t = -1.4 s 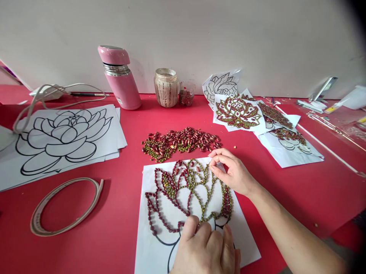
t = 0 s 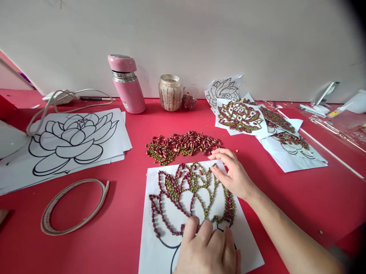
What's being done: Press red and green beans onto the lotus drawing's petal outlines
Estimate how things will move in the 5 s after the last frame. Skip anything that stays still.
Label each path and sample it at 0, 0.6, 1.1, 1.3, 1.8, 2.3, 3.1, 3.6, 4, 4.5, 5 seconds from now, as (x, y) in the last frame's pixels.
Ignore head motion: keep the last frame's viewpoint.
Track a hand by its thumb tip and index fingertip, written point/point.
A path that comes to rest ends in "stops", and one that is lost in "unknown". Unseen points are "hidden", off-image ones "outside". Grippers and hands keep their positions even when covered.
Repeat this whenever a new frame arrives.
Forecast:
small red bean: hidden hidden (213, 146) (211, 146) (210, 148) (213, 169) (213, 169) hidden hidden hidden hidden
left hand: (228, 237)/(230, 235) (225, 236)/(230, 230) (222, 236)/(225, 230) (220, 235)/(224, 234) (221, 235)/(225, 232) (223, 234)/(226, 231) (224, 234)/(226, 230) (226, 236)/(226, 236) (226, 236)/(227, 236) (223, 234)/(226, 230) (219, 235)/(222, 233)
right hand: (215, 168)/(210, 159) (214, 166)/(209, 157) (215, 147)/(214, 148) (214, 148)/(212, 149) (214, 148)/(212, 150) (217, 169)/(216, 171) (217, 170)/(213, 170) (213, 171)/(208, 160) (213, 171)/(207, 158) (225, 148)/(223, 146) (217, 144)/(216, 145)

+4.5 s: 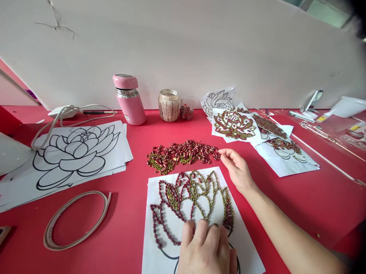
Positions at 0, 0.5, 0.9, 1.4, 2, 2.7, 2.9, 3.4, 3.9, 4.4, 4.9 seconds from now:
small red bean: hidden hidden (214, 150) (211, 150) (211, 151) (212, 177) (212, 178) (211, 180) (212, 177) hidden hidden
left hand: (223, 241)/(226, 237) (220, 243)/(223, 240) (220, 240)/(223, 242) (221, 235)/(223, 242) (220, 241)/(222, 245) (220, 240)/(223, 244) (220, 239)/(223, 243) (221, 240)/(223, 244) (221, 239)/(224, 242) (221, 240)/(224, 242) (221, 241)/(222, 245)
right hand: (222, 156)/(220, 154) (215, 152)/(214, 154) (216, 151)/(215, 151) (214, 151)/(213, 153) (213, 152)/(213, 155) (216, 178)/(215, 182) (216, 180)/(215, 184) (215, 182)/(215, 186) (216, 178)/(214, 177) (216, 177)/(213, 173) (221, 157)/(221, 154)

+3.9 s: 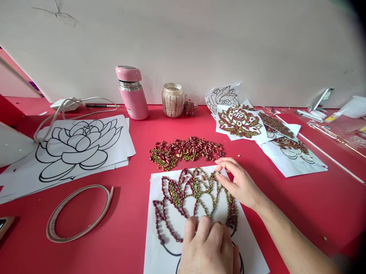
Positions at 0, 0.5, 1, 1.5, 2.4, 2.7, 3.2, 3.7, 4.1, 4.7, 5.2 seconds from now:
small red bean: hidden hidden hidden hidden hidden hidden hidden (216, 154) (221, 151) (214, 180) (216, 175)
right hand: (220, 176)/(218, 174) (219, 174)/(216, 170) (226, 155)/(225, 151) (216, 175)/(210, 161) (217, 174)/(208, 163) (218, 171)/(210, 160) (223, 150)/(219, 147) (219, 154)/(218, 157) (223, 153)/(222, 156) (218, 181)/(216, 183) (220, 175)/(217, 171)

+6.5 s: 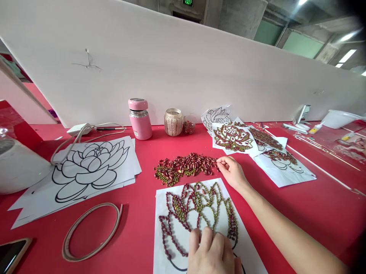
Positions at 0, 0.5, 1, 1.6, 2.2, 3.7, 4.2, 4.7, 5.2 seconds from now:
small red bean: hidden (211, 164) (209, 168) (217, 175) (216, 195) hidden hidden hidden hidden
left hand: (233, 247)/(227, 252) (230, 247)/(226, 254) (229, 248)/(227, 256) (232, 253)/(232, 254) (230, 252)/(230, 254) (230, 250)/(231, 252) (200, 220)/(205, 213) (136, 165)/(135, 166) (133, 154)/(132, 157)
right hand: (219, 164)/(218, 164) (213, 165)/(211, 165) (213, 168)/(211, 170) (220, 177)/(219, 179) (220, 195)/(218, 198) (222, 176)/(219, 172) (208, 172)/(207, 170) (212, 169)/(208, 167) (208, 169)/(205, 168)

